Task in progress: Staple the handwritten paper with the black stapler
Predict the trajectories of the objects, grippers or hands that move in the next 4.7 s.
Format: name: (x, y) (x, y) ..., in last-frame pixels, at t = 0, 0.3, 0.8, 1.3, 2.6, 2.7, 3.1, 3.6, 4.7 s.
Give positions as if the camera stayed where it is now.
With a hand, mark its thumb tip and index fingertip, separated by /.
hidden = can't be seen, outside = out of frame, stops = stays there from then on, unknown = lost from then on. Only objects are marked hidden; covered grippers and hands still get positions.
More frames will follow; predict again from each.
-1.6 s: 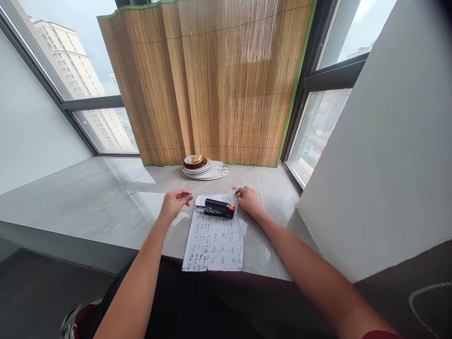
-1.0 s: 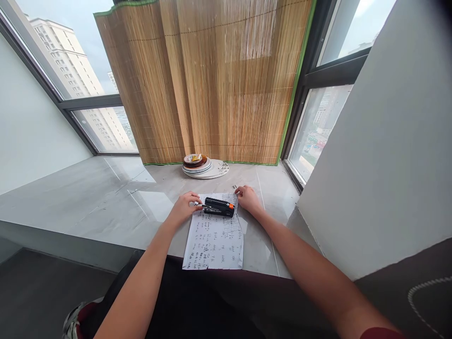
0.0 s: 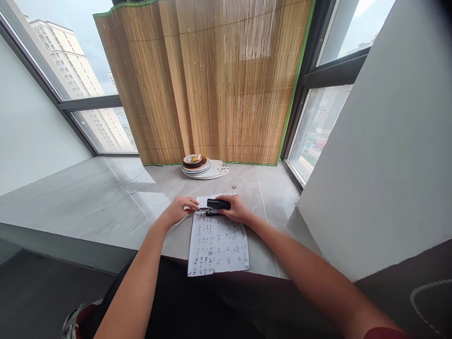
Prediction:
black stapler: (218, 206) (221, 208) (207, 213) (191, 224) (191, 224) (191, 224) (206, 212) stops
left hand: (197, 210)/(200, 211) (202, 213)/(201, 211) (197, 207)/(198, 202) (180, 197)/(187, 195) (196, 210)/(197, 208) (199, 216)/(200, 209) (200, 223)/(202, 209) (198, 222)/(198, 212) (197, 222)/(194, 213)
right hand: (218, 211)/(213, 202) (220, 214)/(216, 203) (210, 218)/(206, 206) (235, 195)/(232, 195) (221, 194)/(218, 191) (219, 198)/(217, 197) (219, 214)/(215, 206) (230, 199)/(234, 208) (214, 214)/(210, 205)

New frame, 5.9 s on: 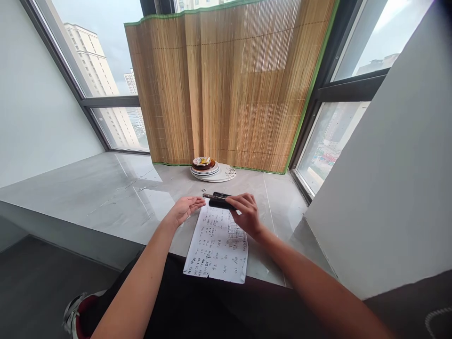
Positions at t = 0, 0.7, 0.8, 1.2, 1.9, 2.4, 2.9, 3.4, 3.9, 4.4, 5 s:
black stapler: (223, 201) (235, 197) (231, 200) (222, 211) (223, 213) (223, 213) (223, 213) (223, 213) (223, 209) stops
small strip of staples: hidden (206, 196) (201, 192) (212, 192) (222, 200) (247, 198) (244, 194) stops
small strip of staples: (203, 190) (203, 190) (203, 190) (203, 190) (203, 190) (203, 190) (199, 190) (192, 190) (206, 206) hidden hidden
left hand: (199, 198)/(202, 199) (206, 199)/(211, 199) (202, 195)/(204, 193) (211, 195)/(207, 190) (221, 203)/(221, 198) (196, 193)/(199, 192) (201, 197)/(204, 198) (197, 190)/(196, 190) (210, 207)/(210, 205) (215, 211)/(215, 209) (214, 210)/(213, 208)
right hand: (231, 206)/(224, 202) (235, 200)/(237, 194) (233, 202)/(234, 196) (224, 212)/(223, 204) (227, 203)/(223, 201) (250, 198)/(247, 199) (250, 200)/(243, 197) (229, 203)/(227, 195) (226, 212)/(222, 204) (225, 212)/(222, 203) (227, 208)/(224, 200)

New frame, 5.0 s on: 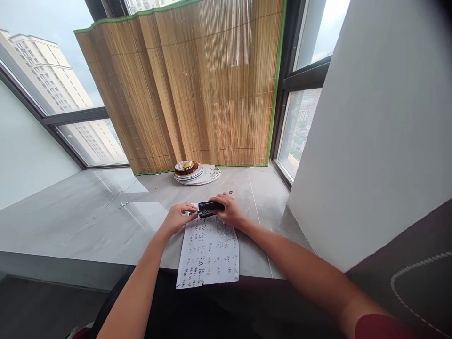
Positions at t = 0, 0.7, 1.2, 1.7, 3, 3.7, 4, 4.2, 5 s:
black stapler: (211, 209) (217, 206) (211, 212) (210, 212) (221, 214) (206, 222) (202, 225) (199, 226) (189, 233)
handwritten paper: (209, 246) (209, 246) (209, 246) (209, 246) (197, 228) (199, 228) (198, 228) (197, 228) (193, 229)
left hand: (199, 216)/(199, 213) (197, 215)/(198, 210) (202, 215)/(202, 209) (192, 207)/(198, 205) (218, 230)/(217, 212) (221, 230)/(217, 212) (221, 230)/(217, 212) stops
right hand: (212, 211)/(208, 203) (216, 207)/(213, 200) (209, 215)/(207, 206) (209, 216)/(208, 208) (230, 217)/(224, 213) (215, 222)/(208, 220) (216, 223)/(208, 222) (215, 223)/(208, 222) (217, 225)/(213, 227)

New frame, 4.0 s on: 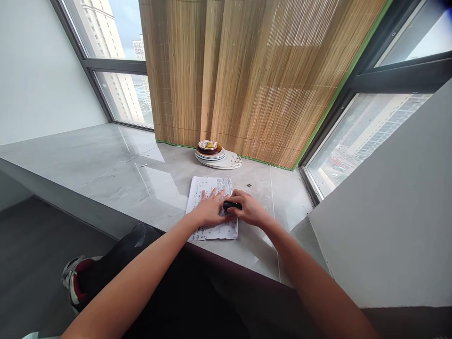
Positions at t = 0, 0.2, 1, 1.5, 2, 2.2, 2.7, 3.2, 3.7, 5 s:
black stapler: (232, 207) (227, 208) (214, 214) (237, 204) (199, 186) (203, 191) (197, 200) (197, 200) (197, 200) (225, 194)
handwritten paper: (212, 208) (211, 208) (210, 208) (207, 210) (217, 224) stops
left hand: (233, 217)/(231, 199) (233, 217)/(231, 197) (232, 218)/(231, 196) (226, 226)/(229, 197) (194, 183)/(201, 177) (188, 180)/(194, 173) (190, 179)/(195, 175) (184, 178)/(192, 173) (193, 186)/(199, 186) (200, 196)/(204, 189)
right hand: (230, 209)/(223, 206) (229, 209)/(222, 206) (230, 212)/(226, 212) (245, 208)/(246, 205) (205, 194)/(208, 190) (211, 200)/(214, 197) (250, 186)/(252, 189) (205, 184)/(206, 175) (218, 187)/(219, 179) (242, 185)/(236, 195)

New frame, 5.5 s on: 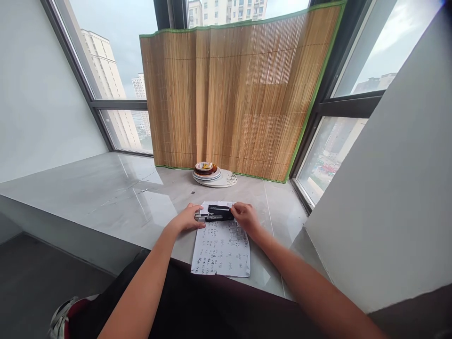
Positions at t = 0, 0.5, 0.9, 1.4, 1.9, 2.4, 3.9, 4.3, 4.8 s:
small strip of staples: (193, 192) (193, 192) (193, 192) (193, 192) (193, 192) (193, 192) (200, 202) (203, 212) (203, 214)
small strip of staples: hidden hidden hidden (192, 195) (220, 200) (246, 204) (245, 201) stops
left hand: (205, 227)/(204, 210) (208, 217)/(201, 201) (195, 195)/(204, 200) (193, 196)/(194, 194) (220, 212)/(219, 211) (193, 195)/(193, 197) (205, 206)/(202, 203) (208, 215)/(208, 211) (207, 218)/(207, 214)
right hand: (233, 207)/(239, 216) (224, 219)/(223, 212) (232, 214)/(224, 213) (229, 214)/(232, 212) (221, 218)/(218, 214) (249, 205)/(246, 207) (226, 218)/(223, 208) stops

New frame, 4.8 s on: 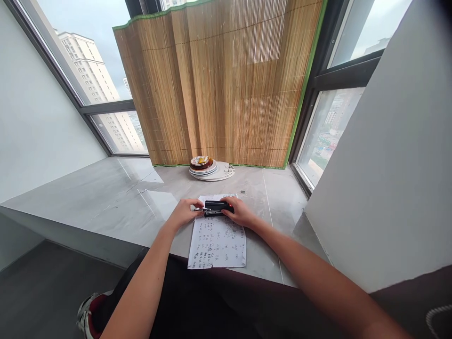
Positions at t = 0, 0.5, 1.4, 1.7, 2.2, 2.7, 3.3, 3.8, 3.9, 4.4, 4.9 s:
black stapler: (218, 208) (219, 208) (218, 212) (219, 211) (238, 198) (246, 206) (241, 213) (235, 214) (236, 214) (228, 216) (226, 219)
handwritten paper: (218, 234) (218, 234) (218, 234) (218, 234) (217, 227) (209, 222) (202, 220) (203, 224) (203, 223) stops
left hand: (204, 213)/(204, 209) (197, 214)/(199, 209) (207, 215)/(210, 208) (206, 212)/(208, 209) (209, 219)/(208, 205) (223, 229)/(223, 208) (227, 226)/(227, 208) (228, 227)/(226, 208) (228, 227)/(226, 209) (232, 231)/(230, 210) (231, 230)/(229, 213)
right hand: (223, 210)/(219, 204) (225, 210)/(221, 204) (220, 213)/(219, 207) (221, 212)/(221, 206) (242, 199)/(242, 195) (251, 206)/(248, 203) (246, 216)/(236, 212) (239, 218)/(229, 212) (239, 217)/(230, 211) (230, 221)/(220, 213) (229, 220)/(218, 217)

